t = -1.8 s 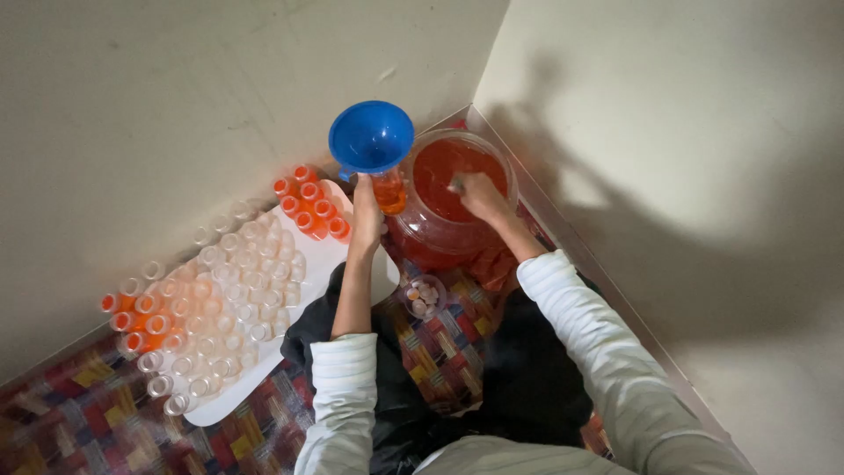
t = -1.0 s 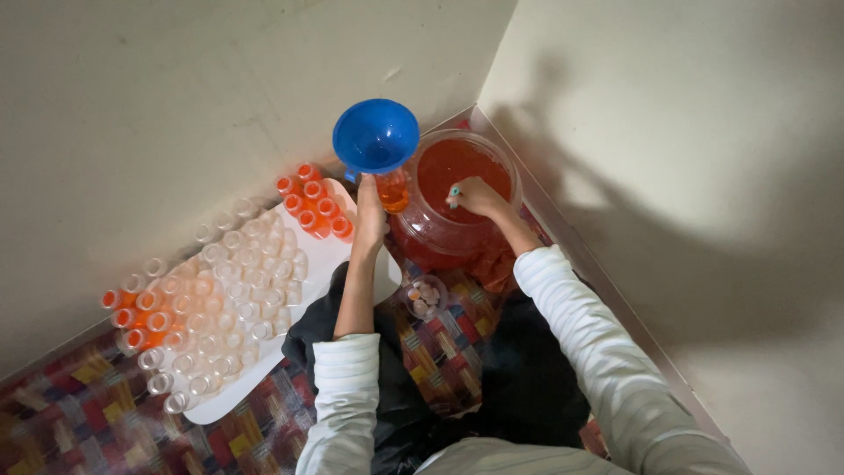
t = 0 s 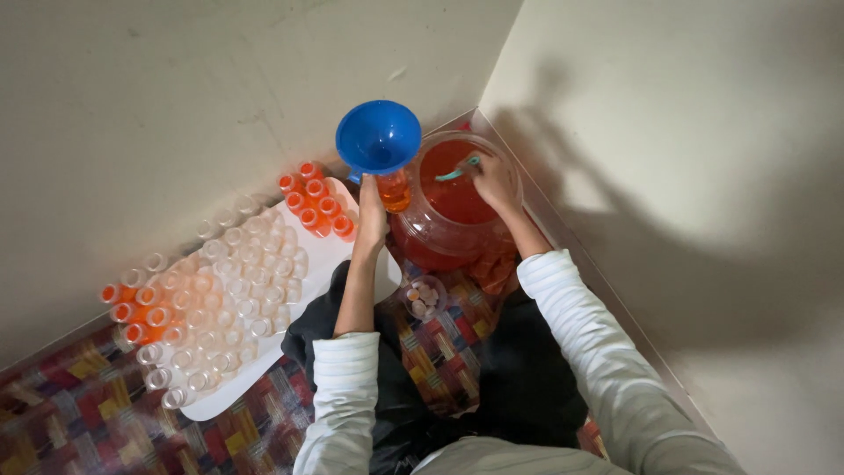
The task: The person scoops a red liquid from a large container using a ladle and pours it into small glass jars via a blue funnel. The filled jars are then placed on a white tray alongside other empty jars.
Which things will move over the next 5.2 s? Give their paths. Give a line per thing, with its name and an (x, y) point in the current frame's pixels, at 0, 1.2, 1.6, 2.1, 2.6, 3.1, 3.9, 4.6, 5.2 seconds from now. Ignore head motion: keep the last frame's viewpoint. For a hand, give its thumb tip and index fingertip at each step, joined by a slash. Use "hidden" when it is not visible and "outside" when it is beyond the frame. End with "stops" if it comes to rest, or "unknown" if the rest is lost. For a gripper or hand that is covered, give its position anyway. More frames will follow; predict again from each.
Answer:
turquoise plastic ladle: (452, 173) (459, 182) (465, 187) (453, 166) (457, 181) (461, 198) (455, 178) (475, 213) hidden
left hand: (373, 147)/(380, 144) (371, 146)/(377, 147) (374, 149)/(379, 152) (376, 152)/(379, 156) (378, 152)/(379, 158) (377, 153)/(376, 160) (384, 158)/(388, 157) (387, 154)/(397, 148) (389, 167)/(402, 159)
right hand: (467, 162)/(464, 165) (476, 159)/(476, 169) (463, 190)/(465, 191) (471, 162)/(471, 163) (473, 159)/(473, 171) (457, 192)/(456, 197) (460, 164)/(457, 168) (474, 206)/(476, 201) (465, 202)/(468, 197)

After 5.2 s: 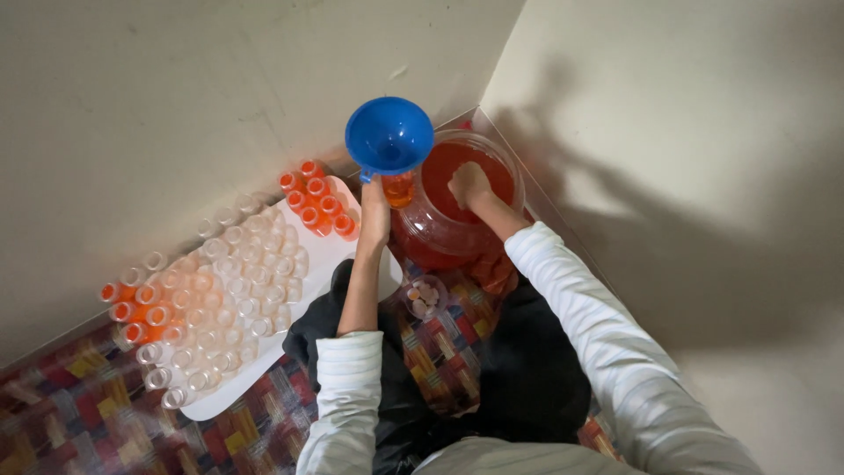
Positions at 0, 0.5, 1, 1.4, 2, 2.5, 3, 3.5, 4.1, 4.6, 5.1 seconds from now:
blue plastic funnel: (389, 136) (375, 135) (384, 143) (406, 142) (395, 143) (380, 168) (378, 167) (433, 150) (419, 164) (410, 162) (437, 167)
small jar of orange-red liquid: (398, 191) (391, 192) (393, 198) (407, 195) (394, 197) (379, 219) (378, 222) (419, 204) (404, 211) (401, 212) (426, 226)
left hand: (388, 163)/(401, 155) (369, 167)/(380, 151) (369, 172)/(377, 169) (383, 176)/(398, 179) (372, 168)/(383, 169) (352, 190)/(378, 203) (350, 197)/(373, 205) (395, 164)/(427, 194) (382, 184)/(404, 204) (378, 191)/(398, 196) (400, 207)/(417, 203)
right hand: (464, 199)/(467, 195) (472, 181)/(476, 187) (477, 180)/(486, 183) (472, 174)/(482, 184) (478, 175)/(483, 182) (489, 167)/(487, 174) (485, 170)/(482, 174) (456, 168)/(468, 173) (460, 168)/(465, 177) (459, 180)/(462, 176) (468, 176)/(471, 180)

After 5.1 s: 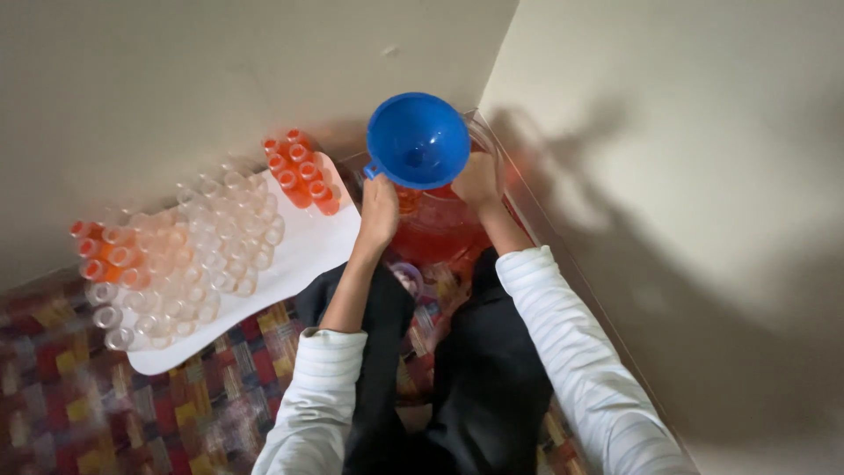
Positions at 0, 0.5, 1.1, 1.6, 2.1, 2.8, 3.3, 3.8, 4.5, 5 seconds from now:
blue plastic funnel: (418, 141) (378, 153) (352, 176) (331, 216) (336, 214) (326, 200) stops
small jar of orange-red liquid: (406, 201) (393, 215) (368, 229) (346, 254) hidden hidden hidden hidden (333, 226) (333, 226)
turquoise plastic ladle: hidden (451, 175) (455, 158) (451, 149) (451, 149) (441, 145) (438, 142) (444, 152) (435, 160) (423, 154)
left hand: (383, 177)/(401, 180) (361, 178)/(365, 164) (349, 206)/(364, 207) (357, 246)/(348, 231) (356, 240)/(350, 226) (306, 323)/(292, 309) unknown
right hand: (458, 174)/(460, 177) (457, 185)/(461, 179) (465, 179)/(468, 174) (462, 171)/(465, 173) (465, 170)/(470, 171) (456, 167)/(461, 168) (454, 162)/(457, 164) (464, 169)/(468, 170) (468, 168)/(467, 158) (445, 168)/(447, 157)

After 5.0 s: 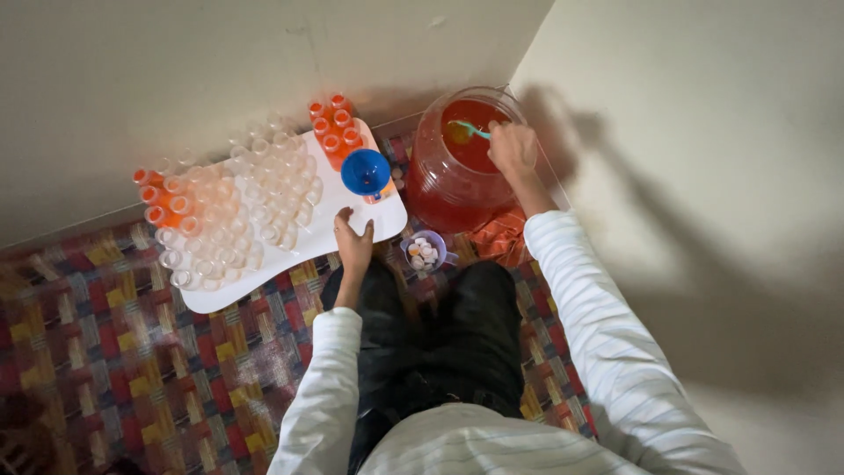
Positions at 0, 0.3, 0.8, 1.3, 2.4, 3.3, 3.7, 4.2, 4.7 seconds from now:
blue plastic funnel: (365, 172) (359, 174) (362, 184) (371, 215) (374, 174) (385, 185) (359, 186) (378, 178) (370, 172)
small jar of orange-red liquid: (376, 197) (368, 200) hidden hidden hidden hidden hidden (382, 222) (374, 218)
turquoise plastic ladle: (472, 131) (474, 161) (483, 147) (492, 133) (469, 132) (460, 149) (471, 140) (474, 139) (485, 134)
left hand: (369, 223)/(348, 208) (374, 206)/(334, 181) (372, 201)/(367, 195) (378, 233)/(366, 225) (386, 211)/(383, 188) (392, 212)/(383, 216) (372, 217)/(369, 207) (387, 210)/(383, 197) (381, 203)/(374, 196)
right hand: (493, 146)/(495, 135) (483, 152)/(485, 154) (485, 165)/(491, 159) (500, 123)/(504, 118) (466, 127)/(468, 130) (456, 142)/(457, 146) (463, 139)/(471, 140) (465, 135)/(475, 144) (480, 128)/(483, 139)

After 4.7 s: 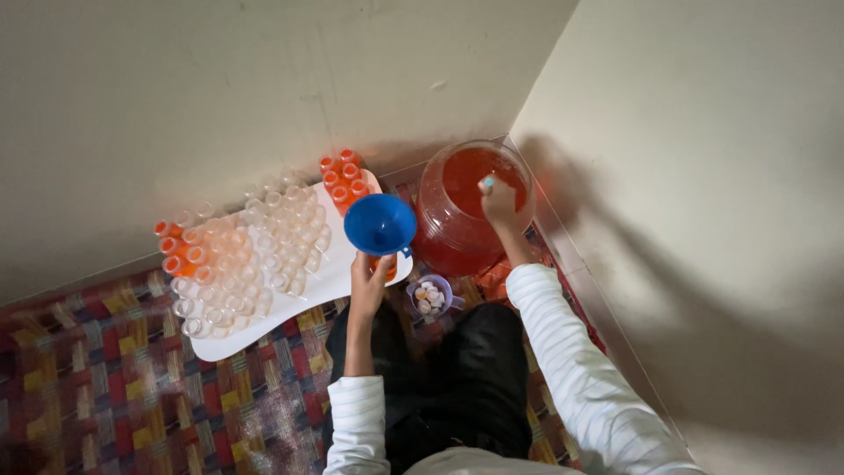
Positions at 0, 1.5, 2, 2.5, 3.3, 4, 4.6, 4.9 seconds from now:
blue plastic funnel: (380, 224) (399, 222) (400, 225) (390, 222) stops
turquoise plastic ladle: (488, 183) (469, 192) (467, 199) (466, 203) (480, 181) (475, 189) (472, 198) (481, 176)
left hand: (390, 252)/(384, 246) (410, 251)/(401, 246) (411, 251)/(401, 247) (402, 248)/(393, 243) stops
right hand: (483, 178)/(487, 188) (465, 182)/(469, 187) (471, 182)/(472, 188) (463, 192)/(472, 198) (473, 177)/(481, 185) (465, 191)/(477, 195) (471, 192)/(478, 196) (474, 179)/(481, 180)

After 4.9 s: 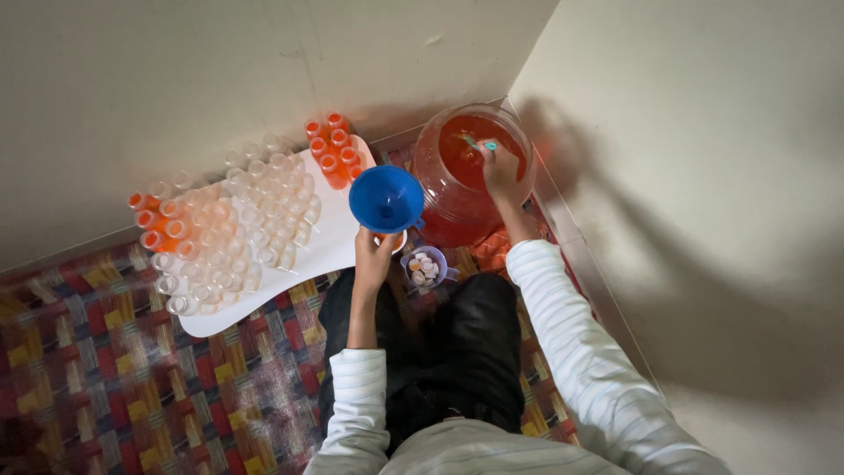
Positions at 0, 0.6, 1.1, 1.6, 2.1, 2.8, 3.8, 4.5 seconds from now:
blue plastic funnel: (386, 199) (386, 205) (408, 183) (457, 155) (468, 157) (456, 156) (437, 161) (445, 159)
small jar of orange-red liquid: (389, 240) (386, 246) (419, 231) (447, 194) (459, 189) (449, 191) (431, 196) (438, 193)
turquoise plastic ladle: (480, 145) (480, 153) (515, 159) (567, 106) (560, 118) (577, 109) (508, 161) (541, 139)
left hand: (401, 226)/(390, 221) (400, 231)/(392, 228) (421, 211)/(407, 188) (461, 194)/(449, 175) (478, 195)/(459, 153) (466, 197)/(450, 160) (452, 199)/(434, 170) (459, 197)/(441, 169)
right hand: (473, 148)/(480, 149) (486, 142)/(487, 145) (565, 142)/(563, 142) (665, 80)/(646, 79) (659, 91)/(646, 88) (693, 106)/(679, 101) (527, 167)/(527, 160) (614, 125)/(608, 127)

